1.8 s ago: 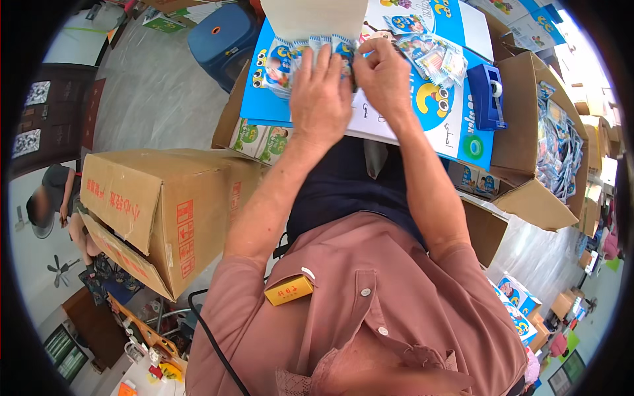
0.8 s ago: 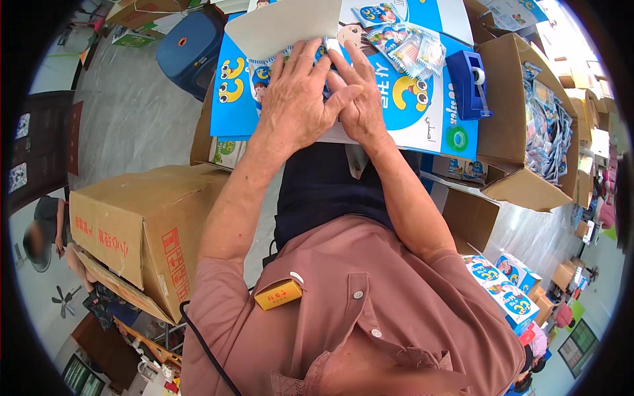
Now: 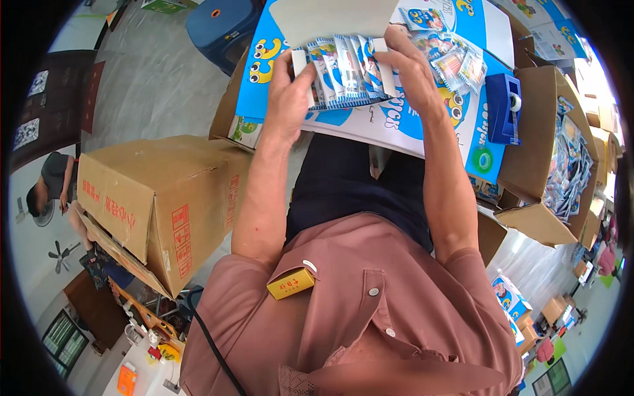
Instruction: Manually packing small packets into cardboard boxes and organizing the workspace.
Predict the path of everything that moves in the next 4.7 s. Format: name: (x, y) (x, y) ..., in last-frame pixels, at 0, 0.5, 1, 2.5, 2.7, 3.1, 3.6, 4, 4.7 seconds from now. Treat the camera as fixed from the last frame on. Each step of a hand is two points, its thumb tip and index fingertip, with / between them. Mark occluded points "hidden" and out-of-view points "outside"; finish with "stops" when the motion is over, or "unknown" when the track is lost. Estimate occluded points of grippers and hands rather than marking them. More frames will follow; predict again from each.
blue and white printed candy box: (342, 67) (346, 74) (345, 88) (345, 84) (342, 80) (343, 79) (342, 82) (349, 76) (377, 73)
left hand: (310, 61)/(305, 50) (296, 61)/(305, 52) (329, 100)/(339, 77) (337, 119)/(359, 105) (339, 116)/(351, 98) (339, 115)/(350, 96) (339, 121)/(351, 103) (346, 115)/(358, 90) (364, 106)/(379, 83)
right hand: (380, 54)/(372, 41) (383, 50)/(368, 49) (398, 99)/(367, 80) (375, 119)/(359, 99) (376, 115)/(360, 98) (379, 109)/(362, 91) (377, 116)/(360, 104) (379, 109)/(364, 99) (510, 132)/(513, 130)

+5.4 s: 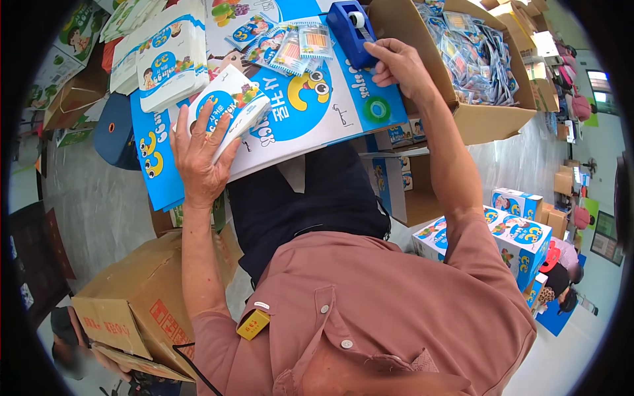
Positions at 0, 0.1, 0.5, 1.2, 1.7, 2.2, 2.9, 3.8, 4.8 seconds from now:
blue and white printed candy box: (226, 109) (224, 109) (225, 109) (225, 109) (227, 108) (225, 110) (229, 110) (206, 138) (397, 172)
strip of clear tape: hidden (363, 34) (376, 34) (372, 30) (365, 60) (260, 121) (251, 129) hidden hidden
right hand: (368, 45)/(370, 48) (370, 43)/(367, 47) (384, 42)/(373, 43) (389, 41)/(378, 42) (379, 55)/(369, 57) (278, 114)/(270, 122) (254, 128)/(254, 134) (244, 155)/(224, 115) (403, 161)/(400, 174)

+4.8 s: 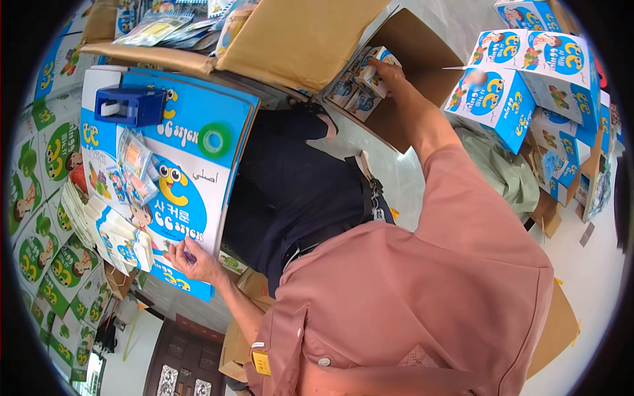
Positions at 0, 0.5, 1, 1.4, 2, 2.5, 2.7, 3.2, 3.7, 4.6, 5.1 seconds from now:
blue and white printed candy box: hidden hidden hidden (122, 213) (121, 223) (125, 283) (142, 282) (175, 260) (170, 266) (174, 237) (179, 248)
left hand: (187, 236)/(182, 238) (186, 254)/(182, 256) (184, 241)/(181, 245) (108, 249)/(117, 260) (105, 257)/(114, 265) (135, 323)/(137, 329) (148, 309)/(148, 317) (178, 300)/(156, 283) (184, 331)/(152, 290) (175, 259)/(157, 254) (173, 268)/(159, 266)
right hand: (371, 58)/(382, 69) (340, 88)/(348, 84) (376, 82)/(376, 84) (375, 141)/(367, 131) (98, 221)/(102, 186) (90, 284)/(92, 243) (125, 286)/(111, 251) (163, 262)/(146, 226) (172, 243)/(137, 218) (164, 237)/(140, 221) (159, 255)/(147, 241)

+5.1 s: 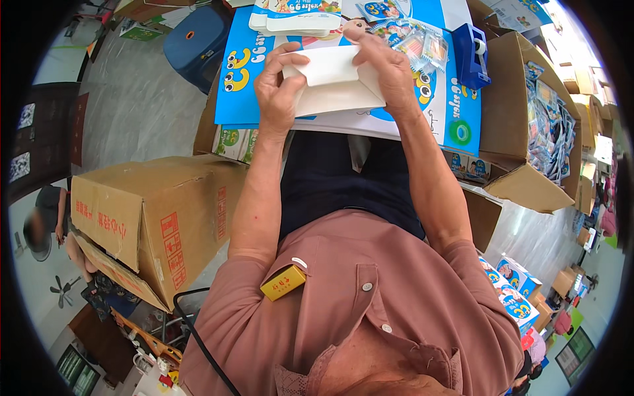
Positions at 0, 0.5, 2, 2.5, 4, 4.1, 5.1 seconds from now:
blue and white printed candy box: (332, 79) (334, 83) (282, 48) stops
stack of blue candy packets: hidden hidden (427, 54) (457, 45) (392, 92) (392, 93) (376, 88)
left hand: (305, 70)/(296, 46) (313, 62)/(293, 52) (276, 105)/(218, 65) (400, 93)/(390, 59) (392, 98)/(388, 77) (393, 97)/(391, 76) (382, 104)/(371, 70)
right hand: (351, 59)/(350, 40) (341, 74)/(350, 50) (402, 82)/(416, 28) (440, 50)/(436, 39) (442, 54)/(438, 42) (443, 57)/(438, 45) (387, 40)/(414, 32)

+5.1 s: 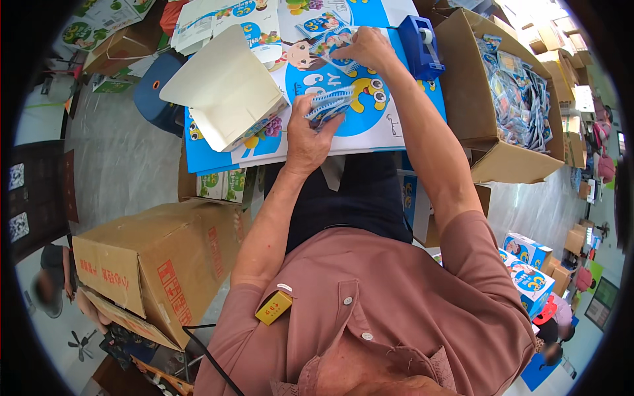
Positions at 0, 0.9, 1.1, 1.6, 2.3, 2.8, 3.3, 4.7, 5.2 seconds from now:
stack of blue candy packets: (330, 105) (351, 107) (347, 103) (350, 102) (343, 98) (338, 98) (352, 96) (349, 104) (345, 110)
handful of blue candy packets: hidden hidden hidden hidden hidden (503, 120) (545, 95) (348, 37) (348, 37)
left hand: (340, 119)/(321, 89) (354, 120)/(345, 91) (356, 119)/(343, 90) (356, 119)/(340, 87) (355, 112)/(337, 82) (352, 112)/(336, 81) (367, 110)/(347, 82) (360, 121)/(340, 91) (358, 119)/(337, 83)
right hand: (335, 52)/(361, 37) (333, 34)/(352, 26) (343, 62)/(344, 43) (337, 32)/(321, 14) (438, 89)/(439, 55) (504, 142)/(497, 110) (543, 111)/(548, 94) (402, 39)/(388, 25) (356, 90)/(346, 87)

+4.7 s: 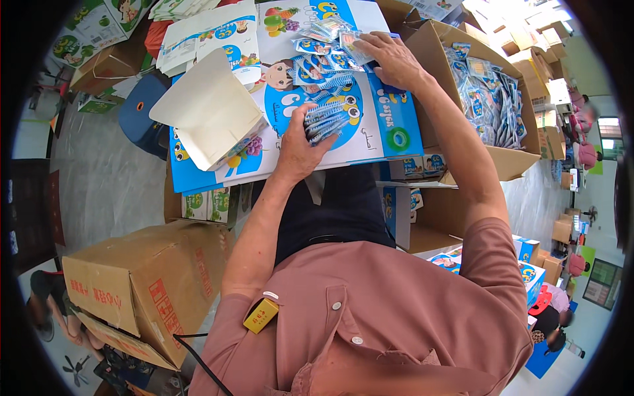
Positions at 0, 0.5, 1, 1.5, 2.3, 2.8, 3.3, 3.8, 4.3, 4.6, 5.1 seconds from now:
stack of blue candy packets: (325, 122) (321, 127) (323, 126) (319, 128) (309, 125) (313, 121) (317, 127) (316, 133) (318, 132) (320, 130) (320, 124)
small bunch of candy packets: hidden hidden hidden hidden hidden (332, 25) (334, 24) (332, 22) (328, 15) (344, 7) (322, 101)
left hand: (337, 137)/(317, 109) (335, 135)/(313, 102) (331, 143)/(315, 109) (329, 143)/(314, 108) (325, 142)/(305, 112) (327, 134)/(296, 98) (328, 143)/(308, 109) (325, 151)/(307, 111) (326, 151)/(309, 111) (328, 148)/(309, 111) (325, 146)/(286, 93)
right hand: (374, 56)/(361, 43) (332, 107)/(322, 105) (362, 64)/(355, 56) (341, 90)/(330, 81) (325, 103)/(311, 100) (343, 37)/(359, 33) (351, 24)/(344, 12) (345, 27)/(328, 15) (342, 28)/(329, 16) (333, 11)/(336, 10) (328, 99)/(312, 100)

